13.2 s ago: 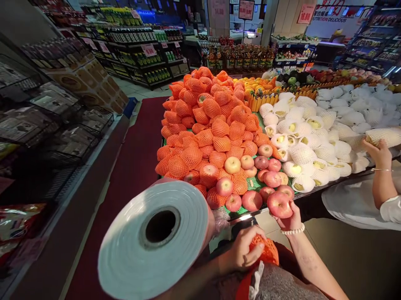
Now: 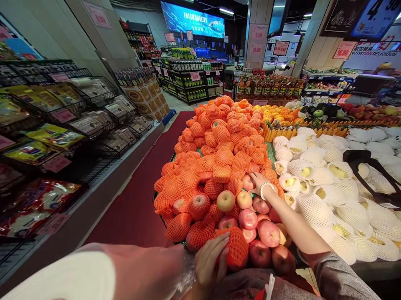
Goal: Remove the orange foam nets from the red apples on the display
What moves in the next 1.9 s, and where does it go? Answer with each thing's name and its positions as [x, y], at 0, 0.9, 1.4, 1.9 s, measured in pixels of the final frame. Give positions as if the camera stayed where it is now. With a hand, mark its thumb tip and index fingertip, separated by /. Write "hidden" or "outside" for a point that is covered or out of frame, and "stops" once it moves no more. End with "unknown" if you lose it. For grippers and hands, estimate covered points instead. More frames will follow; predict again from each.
orange foam net: [235, 247] [246, 252] hidden hidden
red apple: [269, 176] [268, 193] [249, 220] [257, 232]
orange foam net: [269, 175] [267, 193] [245, 220] [248, 233]
left hand: [222, 247]/[228, 241] [237, 222]/[240, 214] unknown
right hand: [249, 189]/[249, 177] [260, 204]/[270, 177] [262, 230]/[258, 220] [254, 255]/[259, 213]

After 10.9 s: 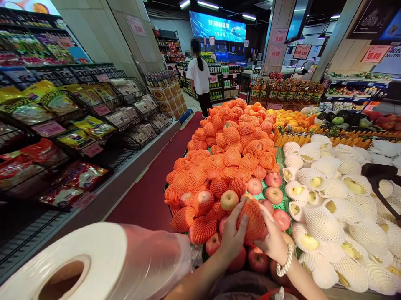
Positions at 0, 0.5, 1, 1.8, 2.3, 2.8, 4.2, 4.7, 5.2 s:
red apple: [253, 220] [257, 230] [293, 209] [259, 194] hidden hidden [260, 196] [260, 196] hidden
orange foam net: [252, 222] [249, 228] [241, 258] [233, 261] [230, 259] [236, 256] [242, 256] [238, 264] [234, 272]
red apple: [248, 165] [248, 165] [248, 165] [248, 165] [248, 165] [237, 182] [222, 212] [229, 191] [233, 180]
orange foam net: [248, 165] [248, 165] [248, 165] [248, 165] [248, 165] [235, 182] [214, 212] [214, 224] [213, 237]
left hand: [245, 214]/[248, 203] [235, 216]/[238, 218] [229, 238]/[233, 246] [220, 241]/[226, 248] [219, 242]/[225, 247] [224, 239]/[230, 244] [223, 225]/[231, 226] unknown
right hand: [255, 236]/[252, 207] [255, 243]/[255, 216] [279, 215]/[289, 199] [257, 202]/[259, 185] [237, 188]/[238, 186] [242, 192]/[233, 184] [242, 229]/[235, 197] unknown

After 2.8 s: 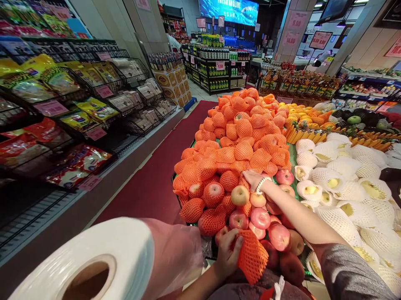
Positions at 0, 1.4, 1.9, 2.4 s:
orange foam net: [252, 255] [256, 254] [253, 262] [250, 270]
red apple: [250, 178] [244, 212] [245, 188] [245, 176]
orange foam net: [249, 178] [239, 212] [240, 225] [240, 239]
left hand: [240, 237]/[245, 241] [238, 222]/[243, 223] unknown
right hand: [252, 188]/[243, 179] [259, 228]/[254, 195] unknown

